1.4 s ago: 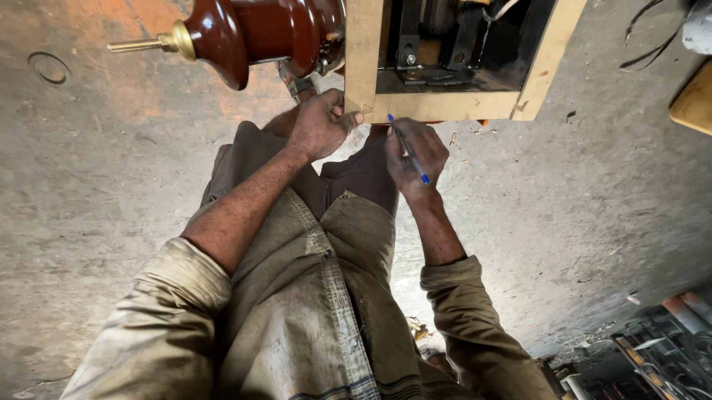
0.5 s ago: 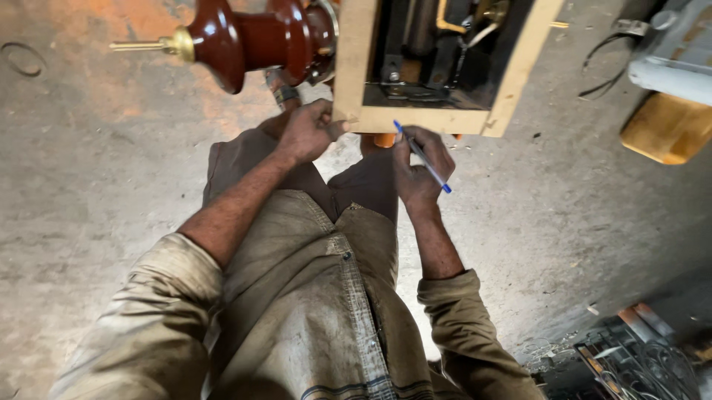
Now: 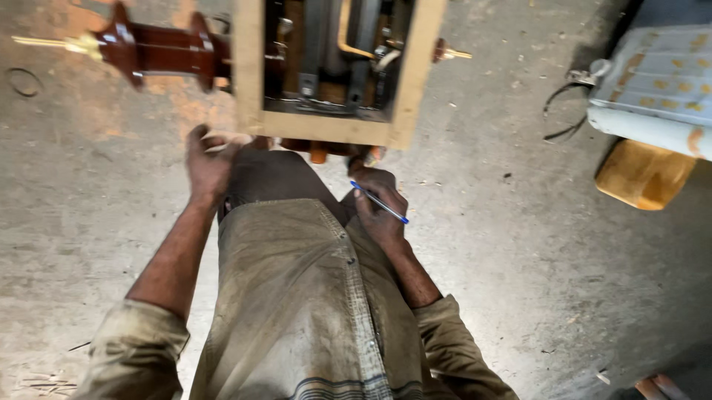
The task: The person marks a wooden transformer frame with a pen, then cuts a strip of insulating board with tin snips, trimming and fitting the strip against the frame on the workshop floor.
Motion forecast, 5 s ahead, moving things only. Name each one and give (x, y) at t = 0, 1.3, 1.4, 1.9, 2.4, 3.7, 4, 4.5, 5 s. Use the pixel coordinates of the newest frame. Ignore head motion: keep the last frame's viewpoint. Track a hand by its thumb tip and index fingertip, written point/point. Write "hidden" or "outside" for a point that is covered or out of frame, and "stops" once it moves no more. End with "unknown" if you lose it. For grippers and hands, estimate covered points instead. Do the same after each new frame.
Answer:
blue ballpoint pen: (379, 202) (409, 96) (409, 93) (410, 87) (400, 91) (386, 121) (387, 106) (399, 84) (400, 84)
left hand: (239, 139)/(205, 122) (390, 134)/(391, 136) (390, 133)/(389, 135) (396, 131)/(375, 136) (395, 131)/(376, 135) (391, 131)/(383, 128) (391, 127)/(379, 128) (388, 123)/(395, 121) (389, 125)/(392, 119)
right hand: (358, 191)/(363, 183) (411, 102)/(389, 102) (406, 98)/(386, 102) (410, 90)/(386, 96) (411, 100)/(378, 102) (381, 130)/(349, 127) (397, 137)/(365, 114) (414, 87)/(385, 89) (406, 82)/(385, 92)

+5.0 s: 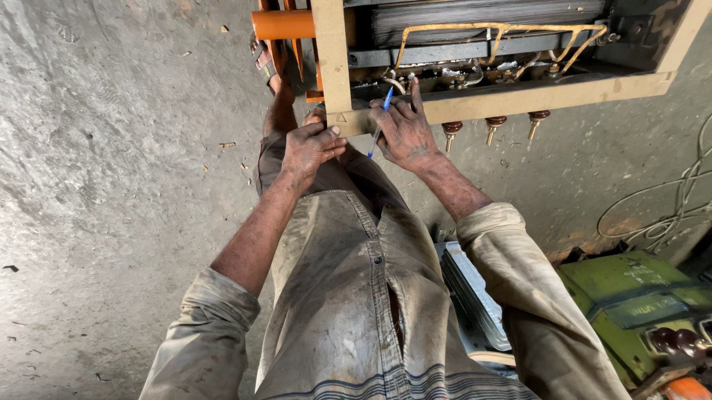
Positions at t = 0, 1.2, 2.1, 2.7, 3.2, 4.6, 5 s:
blue ballpoint pen: (380, 122) (401, 128) (368, 117) (356, 114) (339, 130) (339, 149) (390, 111)
right hand: (382, 128)/(372, 110) (376, 130)/(387, 108) (350, 118)/(350, 110) (339, 117)/(340, 112) (334, 132)/(335, 123) (331, 138)/(325, 130) (366, 114)/(364, 105)

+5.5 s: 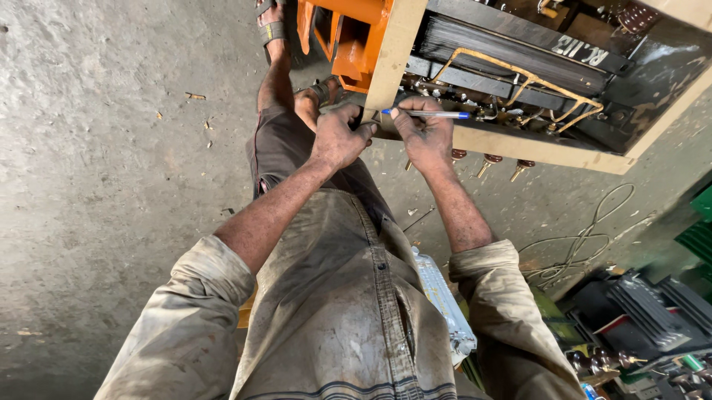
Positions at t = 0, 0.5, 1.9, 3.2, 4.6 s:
blue ballpoint pen: (425, 113) (441, 129) (390, 158) (406, 151) (419, 117)
right hand: (393, 111)/(400, 107) (413, 122)/(421, 116) (387, 144)/(389, 134) (392, 140)/(399, 131) (395, 114)/(397, 108)

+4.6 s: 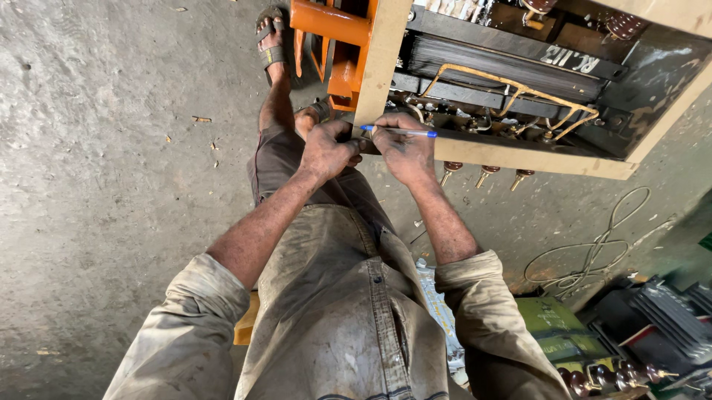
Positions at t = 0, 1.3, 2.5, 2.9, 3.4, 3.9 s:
blue ballpoint pen: (398, 131) (392, 145) (404, 198) (429, 241) (519, 276) (590, 259)
left hand: (366, 143)/(361, 139) (362, 140)/(358, 129) (372, 144)/(363, 132) (383, 139)/(370, 138) (467, 193)/(451, 181) (635, 193)/(628, 182)
right hand: (376, 129)/(377, 124) (380, 127)/(386, 120) (402, 177)/(407, 175) (426, 226)/(433, 221) (518, 265)/(519, 262) (585, 248)/(585, 245)

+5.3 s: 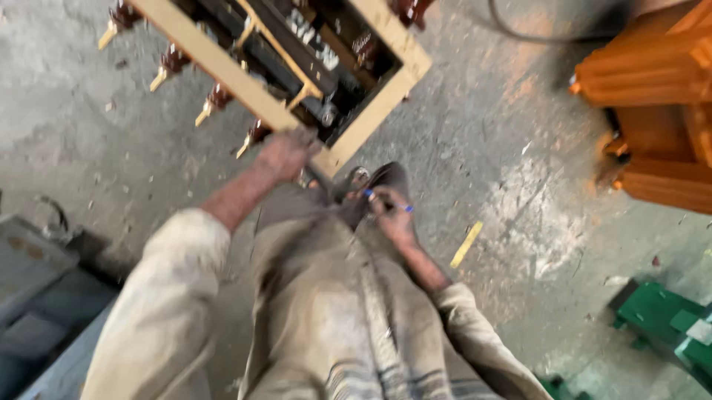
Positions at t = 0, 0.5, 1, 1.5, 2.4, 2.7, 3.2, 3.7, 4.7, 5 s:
blue ballpoint pen: (388, 201) (381, 164) (357, 170) (357, 165) (351, 148) (350, 147) (370, 139) (371, 171) (365, 175) (362, 179)
left hand: (302, 163)/(313, 149) (327, 177)/(323, 179) (337, 173)/(336, 177) (338, 173)/(333, 179) (341, 176)/(333, 178) (340, 174)/(333, 178) (339, 175)/(331, 179) (338, 179)/(331, 185) stops
right hand: (371, 198)/(373, 194) (361, 163)/(365, 155) (345, 170)/(343, 161) (344, 168)/(341, 163) (341, 162)/(341, 157) (341, 164)/(342, 157) (351, 153)/(353, 147) (352, 172)/(352, 165) (347, 174)/(348, 167) (346, 176)/(344, 170)

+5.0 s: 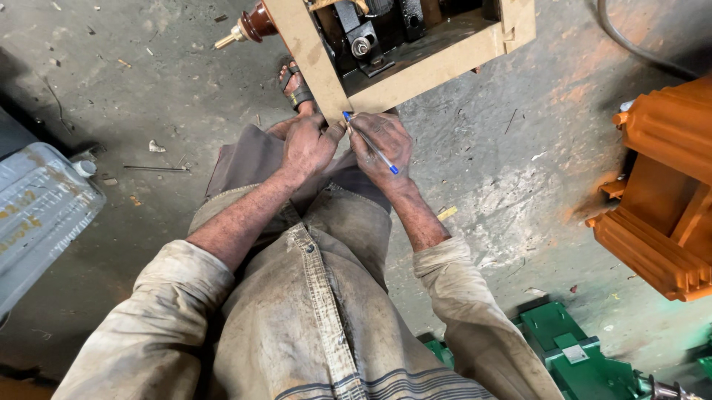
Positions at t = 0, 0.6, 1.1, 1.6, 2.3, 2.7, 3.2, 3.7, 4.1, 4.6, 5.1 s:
blue ballpoint pen: (370, 142) (380, 143) (380, 119) (396, 80) (357, 138) (391, 140) (504, 133) (592, 100) (564, 112) (551, 92) (553, 59)
left hand: (341, 126)/(331, 128) (343, 127)/(336, 130) (344, 128)/(336, 125) (344, 128)/(335, 125) (341, 126)/(330, 128) (341, 127)/(330, 126) (391, 128)/(377, 108) outside outside outside (509, 7)/outside
right hand: (351, 129)/(352, 121) (363, 128)/(368, 120) (360, 116)/(366, 108) (368, 76)/(371, 61) (340, 126)/(340, 113) (370, 125)/(370, 115) (486, 120)/(490, 110) (572, 88)/(579, 77) (545, 101)/(553, 90) (530, 79)/(541, 66) (533, 49)/(543, 31)

